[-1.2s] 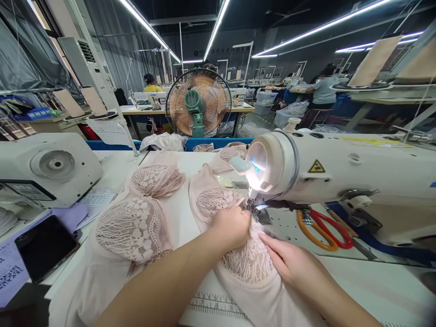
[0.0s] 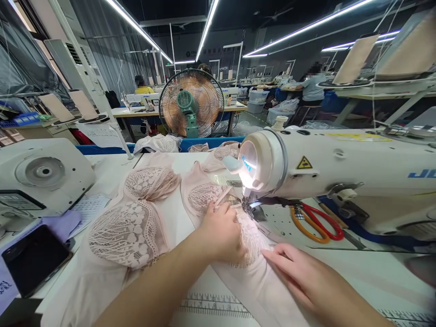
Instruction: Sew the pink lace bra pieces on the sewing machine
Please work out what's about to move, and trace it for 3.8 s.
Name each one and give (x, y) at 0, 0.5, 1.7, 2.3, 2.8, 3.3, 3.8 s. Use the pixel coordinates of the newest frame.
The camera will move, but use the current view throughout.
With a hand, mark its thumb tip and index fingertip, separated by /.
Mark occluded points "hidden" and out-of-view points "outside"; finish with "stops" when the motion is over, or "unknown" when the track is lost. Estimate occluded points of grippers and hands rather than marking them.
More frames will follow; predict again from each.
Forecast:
pink lace bra piece: (238, 241) (236, 231) (230, 206) (226, 197) (225, 193) (221, 185) (218, 179)
left hand: (243, 247)/(237, 232) (236, 259)/(231, 215) (224, 216)/(218, 186) (259, 243)/(256, 235) (257, 270)/(252, 252) (244, 244)/(245, 247) (244, 230)/(243, 234)
right hand: (274, 267)/(262, 262) (264, 249)/(254, 241) (261, 243)/(251, 232) (276, 265)/(264, 263) (286, 278)/(267, 265) (269, 254)/(255, 240) (269, 246)/(251, 224)

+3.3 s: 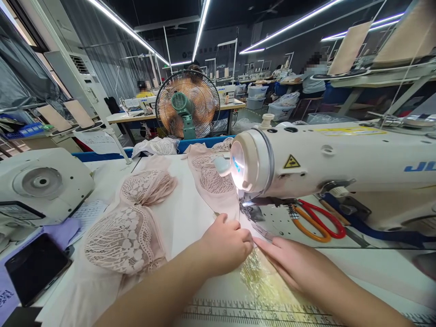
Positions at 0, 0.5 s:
left hand: (240, 246)/(242, 249) (240, 231)/(240, 235)
right hand: (267, 256)/(253, 242) (266, 247)/(248, 225)

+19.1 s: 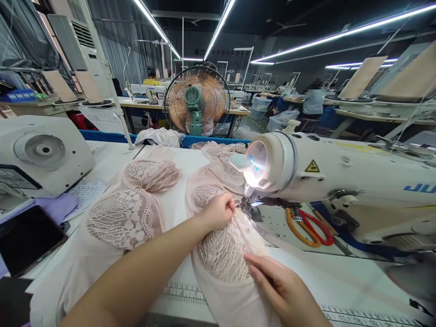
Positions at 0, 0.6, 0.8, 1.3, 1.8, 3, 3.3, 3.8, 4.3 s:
pink lace bra piece: (221, 236) (229, 242) (231, 244) (232, 239) (236, 237) (232, 211) (231, 207) (231, 203) (229, 198)
left hand: (228, 212)/(235, 211) (235, 235)/(236, 221) (236, 229)/(238, 218) (233, 222)/(235, 213) (255, 277)/(243, 233) (226, 222)/(225, 190) (224, 213)/(222, 185) (227, 201)/(227, 189) (251, 267)/(247, 261)
right hand: (254, 268)/(241, 254) (261, 247)/(249, 240) (260, 243)/(248, 238) (258, 238)/(247, 233) (266, 250)/(253, 243) (256, 239)/(247, 225) stops

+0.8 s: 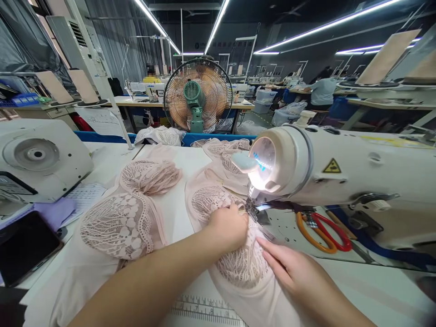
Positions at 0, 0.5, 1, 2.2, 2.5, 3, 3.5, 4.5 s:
pink lace bra piece: (235, 250) (236, 244) (240, 243) (235, 214) (234, 209) (235, 205) (232, 200) (227, 183)
left hand: (240, 233)/(242, 222) (237, 226)/(239, 216) (262, 289)/(248, 238) (229, 226)/(227, 191) (226, 215)/(224, 185) (230, 203)/(229, 190) (258, 277)/(253, 270) (249, 253)/(243, 238)
right hand: (267, 250)/(253, 243) (264, 244)/(252, 237) (273, 259)/(259, 249) (263, 244)/(253, 229) stops

